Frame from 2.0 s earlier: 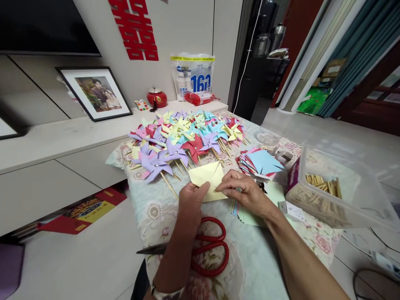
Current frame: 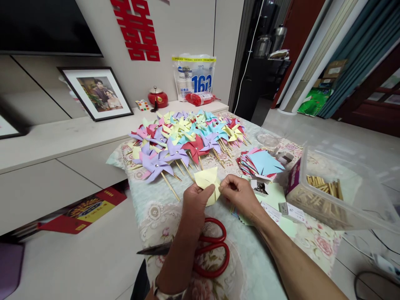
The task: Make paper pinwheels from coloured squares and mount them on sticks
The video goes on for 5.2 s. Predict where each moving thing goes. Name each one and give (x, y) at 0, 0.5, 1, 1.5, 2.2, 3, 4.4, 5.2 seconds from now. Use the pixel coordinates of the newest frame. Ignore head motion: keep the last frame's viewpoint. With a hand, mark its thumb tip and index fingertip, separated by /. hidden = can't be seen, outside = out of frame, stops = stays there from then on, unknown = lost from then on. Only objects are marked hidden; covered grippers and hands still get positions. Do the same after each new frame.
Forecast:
yellow paper pinwheel: (209, 183) (209, 183) (209, 184) (223, 195) (222, 196) (227, 184) (209, 182) (211, 185)
left hand: (217, 184)/(215, 180) (218, 185)/(216, 181) (217, 186)/(216, 182) (225, 201)/(228, 198) (218, 201)/(221, 202) (217, 169)/(212, 167) (210, 181)/(209, 179) (215, 184)/(215, 180)
right hand: (221, 189)/(223, 192) (221, 190)/(223, 192) (221, 185)/(223, 188) (229, 183)/(223, 163) (224, 200)/(217, 170) (231, 186)/(227, 158) (224, 189)/(214, 189) (219, 193)/(221, 197)

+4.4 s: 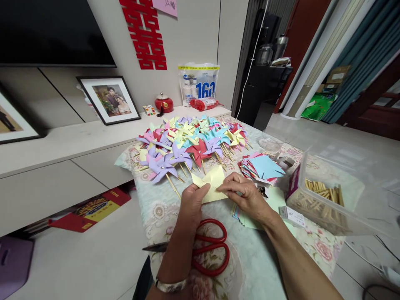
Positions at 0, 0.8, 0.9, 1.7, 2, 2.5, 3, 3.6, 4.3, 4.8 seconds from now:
yellow paper pinwheel: (211, 184) (213, 187) (213, 187) (215, 188) (215, 188) (217, 189) (219, 197) (221, 197) (225, 181) (216, 185)
left hand: (212, 184)/(211, 182) (217, 186)/(217, 183) (218, 187)/(217, 183) (221, 189)/(220, 185) (220, 189)/(220, 186) (220, 191)/(220, 186) (217, 202)/(220, 202) (223, 202)/(230, 198) (234, 183)/(228, 179) (220, 184)/(219, 182)
right hand: (224, 191)/(215, 191) (220, 195)/(222, 199) (220, 194)/(223, 197) (223, 191)/(225, 195) (224, 190)/(226, 195) (225, 183)/(226, 183) (221, 200)/(217, 172) (224, 201)/(216, 175) (229, 183)/(233, 162) (228, 187)/(225, 169)

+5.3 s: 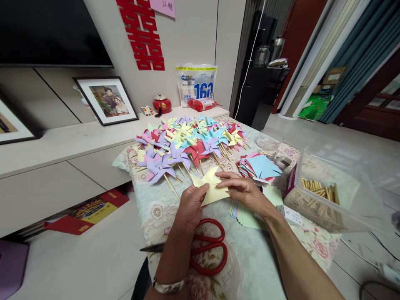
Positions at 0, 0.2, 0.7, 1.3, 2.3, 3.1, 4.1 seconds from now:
left hand: (211, 184)/(210, 186) (214, 185)/(213, 185) (216, 186)/(216, 185) (219, 187)/(218, 185) (219, 188)/(219, 187) (218, 188)/(218, 187) (213, 184)/(212, 181)
right hand: (227, 193)/(217, 188) (225, 194)/(218, 192) (221, 191)/(220, 196) (222, 188)/(223, 192) (223, 188)/(224, 193) (224, 185)/(224, 189) (265, 187)/(260, 190)

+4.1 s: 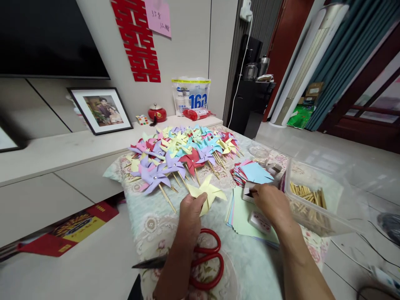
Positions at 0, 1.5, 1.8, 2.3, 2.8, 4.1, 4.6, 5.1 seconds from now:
small metal pin: hidden (237, 187) (227, 192) (227, 191) (220, 195) stops
left hand: (208, 193)/(207, 190) (210, 193)/(210, 191) (211, 192)/(209, 188) (212, 193)/(210, 190) (215, 194)/(213, 190) (219, 195)/(216, 190) stops
right hand: (258, 194)/(254, 197) (239, 190)/(242, 195) (225, 192)/(231, 199) (229, 190)/(227, 189) (222, 194)/(221, 197) (220, 194)/(219, 199) stops

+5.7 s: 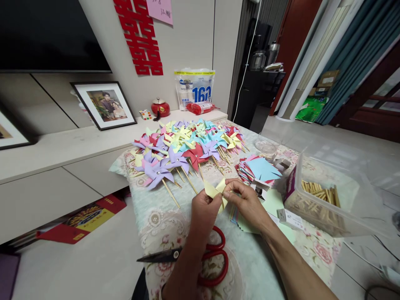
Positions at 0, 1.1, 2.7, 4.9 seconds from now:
right hand: (224, 192)/(225, 196) (221, 193)/(225, 189) (224, 189)/(227, 175) unknown

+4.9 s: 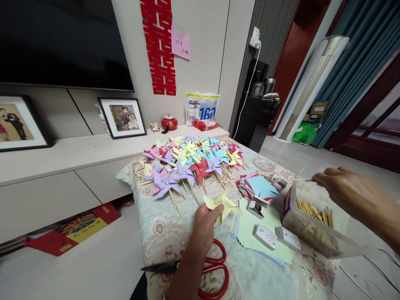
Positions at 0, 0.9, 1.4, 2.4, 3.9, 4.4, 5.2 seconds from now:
yellow paper pinwheel: (221, 206) (216, 202) (222, 206) (224, 244) (231, 214) stops
left hand: (226, 204)/(224, 201) (221, 201)/(215, 197) (227, 207)/(223, 202) (208, 197)/(217, 199) (228, 205)/(228, 201) (230, 207)/(229, 204) (228, 210)/(230, 205)

